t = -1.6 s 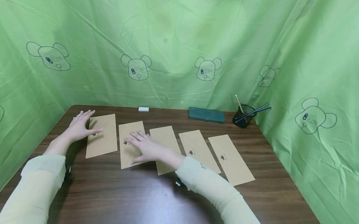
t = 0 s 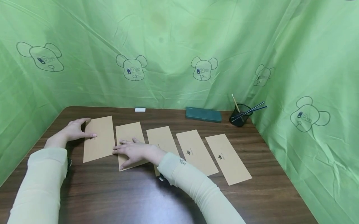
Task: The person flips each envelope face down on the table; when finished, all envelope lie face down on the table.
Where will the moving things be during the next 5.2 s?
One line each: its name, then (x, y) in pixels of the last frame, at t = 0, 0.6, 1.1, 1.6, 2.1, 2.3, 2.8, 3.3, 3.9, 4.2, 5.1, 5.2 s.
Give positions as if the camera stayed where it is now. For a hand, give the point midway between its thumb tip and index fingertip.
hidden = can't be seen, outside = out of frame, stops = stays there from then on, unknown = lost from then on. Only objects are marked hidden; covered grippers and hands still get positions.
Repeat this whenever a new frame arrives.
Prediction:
left hand: (89, 127) (89, 125) (81, 122) (82, 119) (83, 116) (86, 115) (91, 112) (97, 119) (96, 130) (95, 131) (99, 129) (102, 129)

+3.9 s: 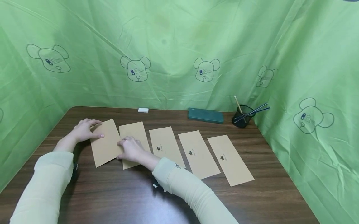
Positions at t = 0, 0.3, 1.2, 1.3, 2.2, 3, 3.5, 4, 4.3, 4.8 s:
left hand: (100, 129) (99, 130) (103, 129) (106, 128) (120, 132) (117, 133) (115, 130) (118, 125) (117, 122) (120, 117)
right hand: (114, 151) (114, 154) (116, 157) (119, 157) (143, 156) (144, 157) (144, 157) (142, 157) (140, 156) (138, 151)

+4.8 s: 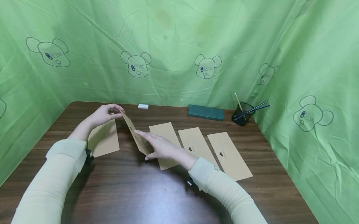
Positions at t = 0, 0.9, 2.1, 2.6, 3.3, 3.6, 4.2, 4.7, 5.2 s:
brown paper envelope: (135, 133) (137, 132) (137, 140) stops
left hand: (120, 113) (124, 110) (131, 127) (130, 130) (136, 127) (143, 128) (153, 132) stops
right hand: (138, 146) (142, 142) (143, 152) (143, 153) (150, 151) (159, 151) (174, 155) (177, 158) (177, 158)

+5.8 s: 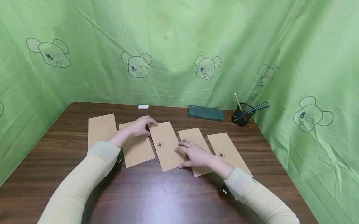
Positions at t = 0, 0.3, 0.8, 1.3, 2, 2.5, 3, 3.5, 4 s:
brown paper envelope: (168, 146) (168, 147) (168, 143) (169, 140) (170, 139) (170, 142) (170, 144) (170, 147) (170, 148)
left hand: (152, 129) (151, 128) (154, 123) (155, 117) (158, 116) (159, 120) (160, 130) (163, 136) (162, 137)
right hand: (176, 160) (175, 160) (174, 157) (172, 153) (176, 150) (178, 150) (177, 157) (177, 160) (177, 160)

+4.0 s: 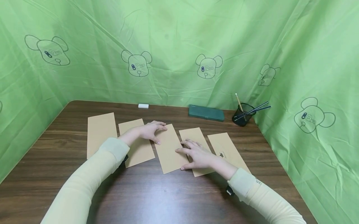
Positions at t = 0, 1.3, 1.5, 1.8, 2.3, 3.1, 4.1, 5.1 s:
brown paper envelope: (199, 152) (199, 152) (199, 152) (199, 152) (201, 152) (202, 153) (201, 144) (205, 144)
left hand: (162, 137) (183, 136) (184, 136) (183, 137) (185, 138) (185, 134) (188, 121) (191, 126)
right hand: (177, 160) (206, 158) (207, 161) (209, 163) (211, 163) (208, 164) (208, 157) (215, 159)

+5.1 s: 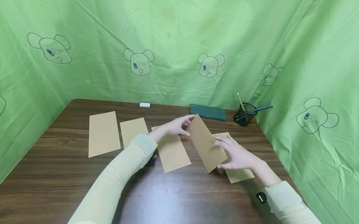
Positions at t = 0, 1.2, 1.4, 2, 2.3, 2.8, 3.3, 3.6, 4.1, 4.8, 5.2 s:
brown paper envelope: (206, 143) (204, 150) stops
left hand: (191, 125) (189, 137) (188, 137) (192, 136) (199, 138) (210, 148) (213, 155) (213, 155) (213, 153) (214, 144) (213, 139)
right hand: (215, 158) (214, 163) (214, 163) (219, 161) (224, 156) (228, 145) (227, 142) (226, 141) (228, 137) (228, 138) (227, 143)

